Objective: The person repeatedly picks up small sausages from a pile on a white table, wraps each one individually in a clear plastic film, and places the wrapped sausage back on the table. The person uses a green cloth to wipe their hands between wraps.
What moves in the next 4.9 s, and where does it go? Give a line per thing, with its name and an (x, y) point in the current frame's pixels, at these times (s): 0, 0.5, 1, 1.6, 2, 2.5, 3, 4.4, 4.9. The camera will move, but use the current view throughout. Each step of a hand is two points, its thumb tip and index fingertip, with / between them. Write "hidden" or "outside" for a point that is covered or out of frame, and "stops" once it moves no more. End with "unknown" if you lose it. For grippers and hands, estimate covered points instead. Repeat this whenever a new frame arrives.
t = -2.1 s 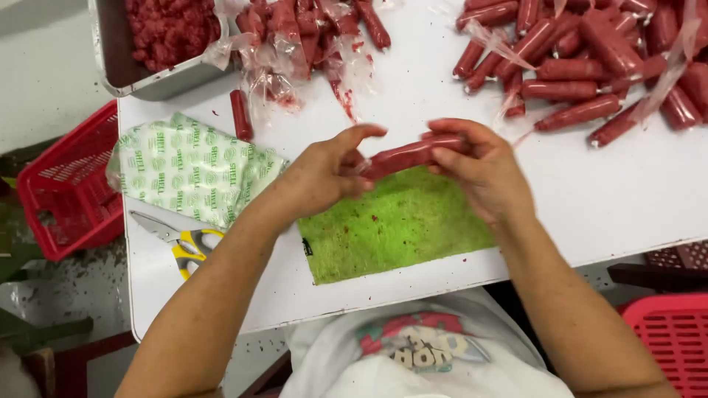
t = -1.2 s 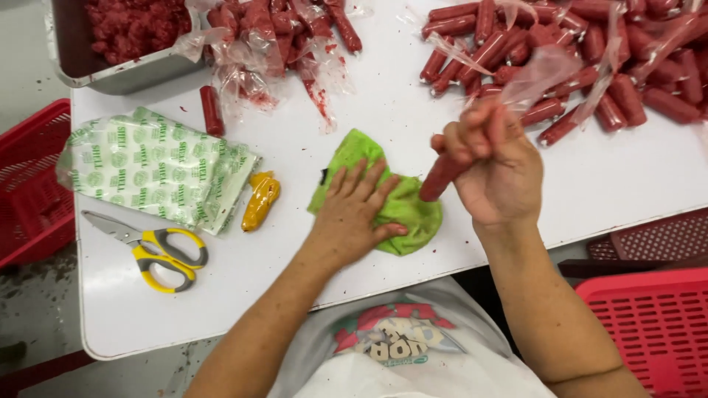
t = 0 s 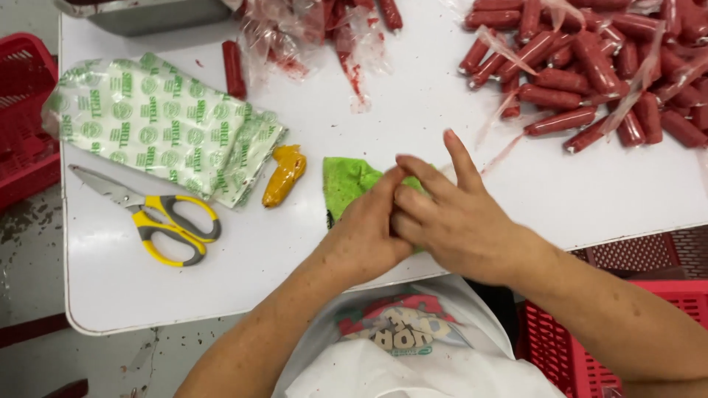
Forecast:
sausage in clear plastic: (396, 216) (338, 217) (276, 218) (329, 187) (418, 212) (421, 217) (427, 218) hidden hidden
sausage in clear plastic: hidden hidden hidden hidden hidden hidden hidden outside (447, 185)
left hand: (412, 239)/(418, 184) (355, 258)/(369, 174) (244, 193)/(249, 181) (310, 186)/(330, 203) (401, 258)/(421, 275) (450, 237)/(452, 249) (449, 250)/(427, 210) (399, 18)/outside (455, 147)/(441, 125)
right hand: (430, 210)/(408, 219) (364, 218)/(365, 209) outside (360, 186)/(348, 210) (410, 248)/(400, 245) (461, 215)/(466, 216) (432, 229)/(417, 233) (550, 90)/(531, 75) (451, 148)/(431, 162)

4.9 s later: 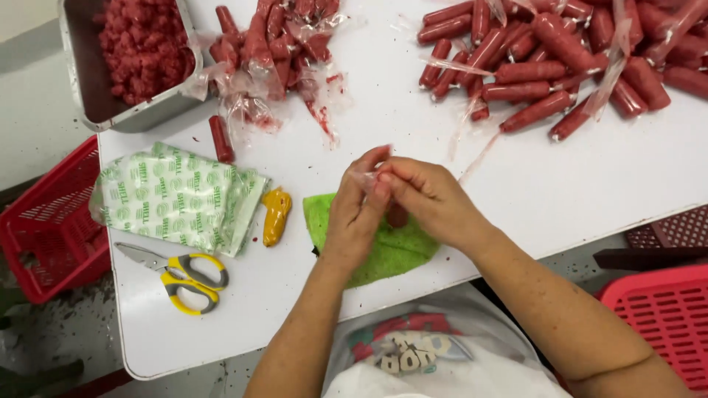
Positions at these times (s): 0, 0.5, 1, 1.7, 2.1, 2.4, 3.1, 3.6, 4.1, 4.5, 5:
sausage in clear plastic: (395, 208) (419, 238) (413, 320) (377, 242) (388, 230) (405, 239) hidden hidden hidden hidden hidden
sausage in clear plastic: hidden hidden hidden hidden hidden hidden (365, 159) (388, 254) (393, 357) (357, 228) (375, 233)
left hand: (384, 176)/(382, 153) (293, 279)/(338, 275) (380, 296)/(385, 305) (398, 273)/(370, 235) (382, 222)/(382, 210) (366, 171)/(372, 174) (321, 71)/(337, 59) (255, 286)/(313, 262) (378, 327)/(367, 331) (390, 243)/(401, 257) (394, 257)/(366, 239)
right hand: (390, 174)/(378, 189) (409, 234)/(407, 242) (419, 320)/(417, 325) (385, 253)/(377, 259) (378, 230)/(387, 208) (391, 209)/(387, 214) (336, 100)/(324, 111) (377, 249)/(372, 253) (402, 361)/(411, 367) (379, 222)/(380, 224) (383, 248)/(372, 252)

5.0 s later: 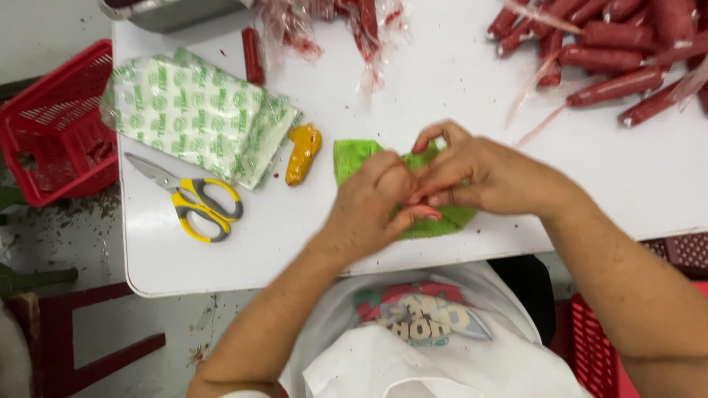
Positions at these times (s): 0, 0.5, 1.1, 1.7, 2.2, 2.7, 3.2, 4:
sausage in clear plastic: hidden (360, 11) outside (485, 111) (457, 211) (421, 315) (409, 212) (427, 169)
left hand: (434, 219)/(405, 195) (428, 183)/(436, 180) (374, 46)/(390, 47) (487, 63)/(510, 57) (313, 219)/(351, 211) (410, 273)/(405, 275) (403, 214)/(388, 222) (415, 169)/(417, 164)
right hand: (422, 207)/(410, 210) (411, 191)/(422, 190) outside (466, 97)/(442, 123) (441, 214)/(432, 215) (450, 305)/(445, 303) (416, 225)/(414, 230) (403, 182)/(408, 188)

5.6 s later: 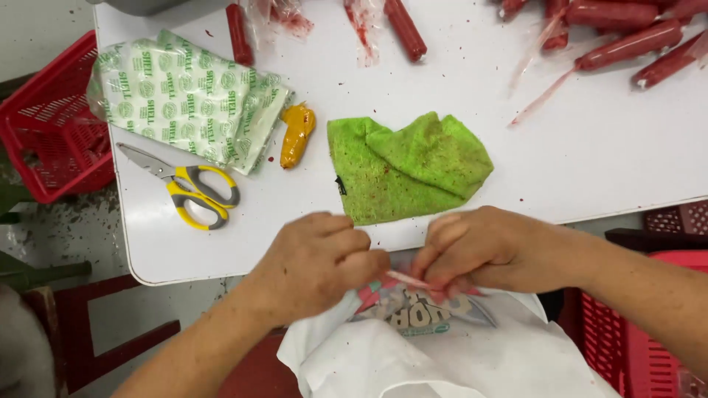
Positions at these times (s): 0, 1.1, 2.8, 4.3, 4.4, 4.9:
sausage in clear plastic: (440, 283) (415, 181) hidden hidden hidden hidden
sausage in clear plastic: hidden hidden hidden (465, 188) (436, 207) (429, 233)
left hand: (382, 254)/(377, 260) (429, 188)/(406, 177) outside (278, 210)/(340, 159) (370, 197)/(424, 218) (415, 211)/(427, 202)
right hand: (441, 281)/(434, 290) (421, 180)/(407, 173) outside (463, 182)/(464, 192) (433, 202)/(425, 214) (470, 213)/(458, 202)

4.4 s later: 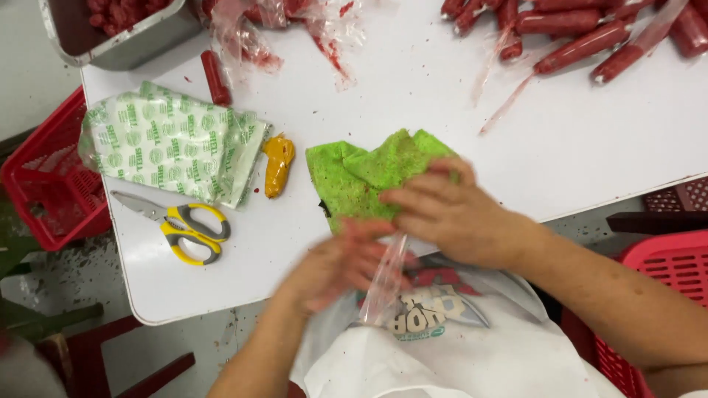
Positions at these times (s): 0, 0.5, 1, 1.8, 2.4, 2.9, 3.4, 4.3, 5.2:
sausage in clear plastic: (412, 219) (400, 247) (382, 183) (393, 187) hidden hidden hidden hidden hidden
sausage in clear plastic: hidden hidden hidden hidden hidden (365, 83) (404, 129) (415, 317) (394, 205)
sausage in clear plastic: hidden hidden hidden hidden hidden (385, 94) (393, 96) (408, 99) (408, 99)
left hand: (346, 217)/(403, 230) (389, 226)/(394, 218) (354, 183)/(362, 177) (384, 188)/(376, 168) (352, 42)/(346, 48) outside/(336, 16) (404, 74)/(437, 86) (375, 301)/(371, 306) (375, 201)/(380, 195)
right hand: (408, 214)/(402, 226) (433, 225)/(420, 216) (387, 192)/(381, 189) (386, 192)/(406, 159) (413, 108)/(395, 108) (411, 26)/(387, 6) (411, 111)/(414, 144) (421, 326)/(422, 336) (396, 209)/(401, 222)

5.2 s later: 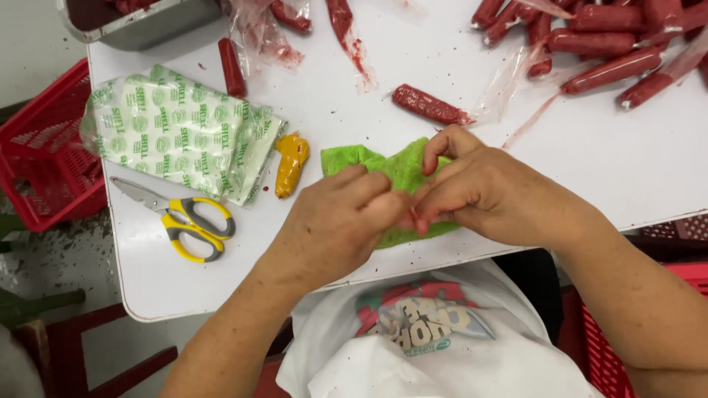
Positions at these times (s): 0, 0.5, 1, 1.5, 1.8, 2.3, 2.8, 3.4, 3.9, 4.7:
sausage in clear plastic: (416, 217) (405, 192) (407, 219) hidden hidden hidden hidden hidden hidden hidden
sausage in clear plastic: (429, 106) (429, 106) (429, 106) (451, 116) (483, 98) (505, 184) (455, 245) (433, 175) (428, 203) (431, 195)
left hand: (395, 210)/(402, 204) (401, 210)/(363, 174) (388, 210)/(397, 212) (494, 119)/(487, 53) (527, 93)/(505, 95) (441, 201)/(475, 204) (426, 279)/(418, 275) (420, 199)/(442, 208) (447, 228)/(414, 202) (407, 143)/(432, 157)
right hand: (419, 222)/(422, 235) (396, 195)/(404, 176) (420, 212)/(424, 234) outside (558, 117)/(537, 89) (513, 181)/(490, 188) (483, 282)/(466, 288) (467, 201)/(459, 200) (440, 210)/(424, 222) (425, 176)/(417, 170)

